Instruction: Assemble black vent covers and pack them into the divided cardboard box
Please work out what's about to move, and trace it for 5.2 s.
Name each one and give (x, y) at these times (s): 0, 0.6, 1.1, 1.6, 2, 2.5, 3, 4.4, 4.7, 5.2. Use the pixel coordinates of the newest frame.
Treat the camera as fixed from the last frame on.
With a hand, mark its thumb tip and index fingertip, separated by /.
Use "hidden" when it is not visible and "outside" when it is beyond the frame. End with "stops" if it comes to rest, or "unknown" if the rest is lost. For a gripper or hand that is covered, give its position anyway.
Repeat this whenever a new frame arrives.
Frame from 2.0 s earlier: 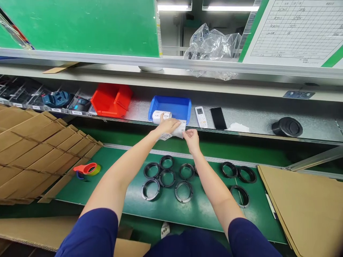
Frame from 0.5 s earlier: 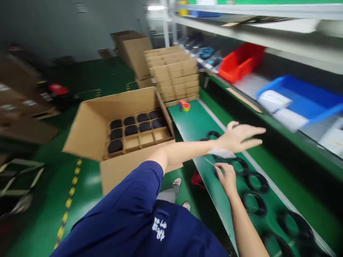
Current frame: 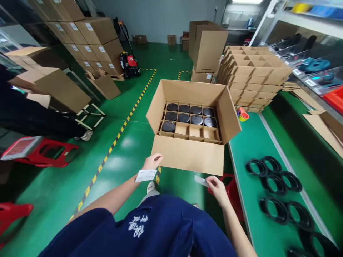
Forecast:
white label with QR code: (202, 181) (110, 142) (126, 113) (132, 117) (142, 127) (152, 133) stops
white weight label: (146, 176) (88, 152) (108, 111) (126, 109) (136, 120) (147, 129) (151, 131) (151, 131) (145, 129) (151, 134)
left hand: (164, 159)/(164, 160) (107, 136)/(112, 139) (125, 109)/(126, 112) (133, 116)/(136, 115) (144, 125)/(144, 125) (154, 130)/(155, 130) (157, 130)/(156, 130) (156, 128)/(156, 126) (154, 128)/(156, 126) (149, 129)/(154, 132)
right hand: (206, 182)/(206, 183) (115, 139)/(119, 141) (129, 112)/(132, 116) (131, 116)/(133, 120) (140, 128)/(142, 130) (151, 136)/(151, 140) (152, 136)/(151, 140) (148, 135)/(152, 137) (144, 131)/(146, 133) (149, 137)/(151, 140)

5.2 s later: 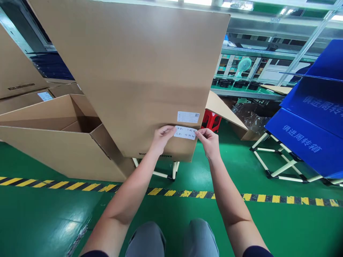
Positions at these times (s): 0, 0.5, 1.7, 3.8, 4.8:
left hand: (175, 127)/(176, 130) (178, 126)/(177, 127) (177, 125)/(173, 126) (320, 119)/(318, 113) (281, 105)/(275, 108)
right hand: (196, 132)/(197, 134) (196, 125)/(197, 127) (197, 125)/(202, 127) outside outside

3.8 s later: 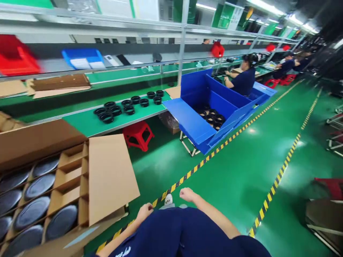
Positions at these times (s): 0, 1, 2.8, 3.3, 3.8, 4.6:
black louvered vent cover: hidden hidden (164, 82) (162, 82) (148, 83) (104, 88)
left hand: (158, 206)/(154, 209) (157, 168)/(155, 171) unknown
right hand: (181, 194)/(181, 196) (181, 140)/(177, 140) (163, 83)/(163, 85) (161, 81)/(161, 83) (150, 79)/(150, 80) (108, 84)/(107, 87)

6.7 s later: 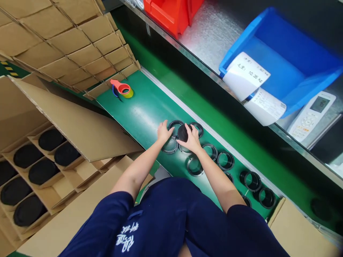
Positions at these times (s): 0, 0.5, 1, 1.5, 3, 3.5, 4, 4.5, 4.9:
black louvered vent cover: (184, 133) (169, 123) (170, 125) (147, 155) hidden hidden hidden hidden (56, 193)
black louvered vent cover: hidden hidden hidden hidden outside (325, 198) (298, 177) (240, 196) (207, 194)
black plastic mounting ring: (175, 128) (175, 128) (170, 126) (152, 154) hidden hidden hidden hidden hidden
left hand: (173, 129)/(170, 125) (156, 123)/(155, 124) (155, 134)/(154, 132) (151, 170)/(146, 146) unknown
right hand: (177, 142)/(186, 125) (164, 131)/(167, 115) (168, 118)/(174, 114) (148, 150)/(153, 144) (309, 186)/(302, 184) unknown

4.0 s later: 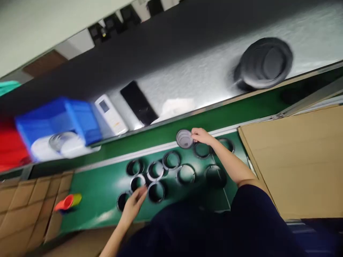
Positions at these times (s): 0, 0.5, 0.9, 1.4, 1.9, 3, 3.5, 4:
black louvered vent cover: (185, 138) (110, 239) outside outside outside (100, 226) (106, 221) outside
black plastic mounting ring: (124, 202) (124, 202) (124, 202) (124, 202) (124, 202) (124, 202) (122, 209) outside
left hand: (151, 181)/(150, 178) (116, 212)/(131, 203) outside/(71, 238) outside/(65, 248) (83, 254)/(90, 241) (109, 247)/(114, 240) (118, 229)/(109, 218) outside
right hand: (191, 138)/(195, 137) (119, 204)/(118, 201) (87, 252)/(87, 238) outside/(82, 245) outside/(99, 252) (117, 224)/(112, 205) (116, 205)/(122, 194) outside

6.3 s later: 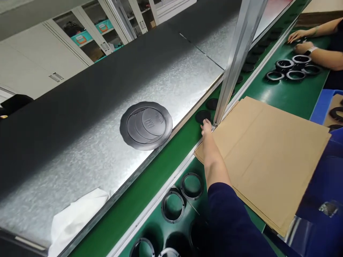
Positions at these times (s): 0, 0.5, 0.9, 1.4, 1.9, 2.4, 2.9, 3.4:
black louvered vent cover: (203, 116) outside hidden hidden hidden hidden hidden outside
right hand: (202, 118)/(204, 118) (137, 235)/(132, 220) outside unknown

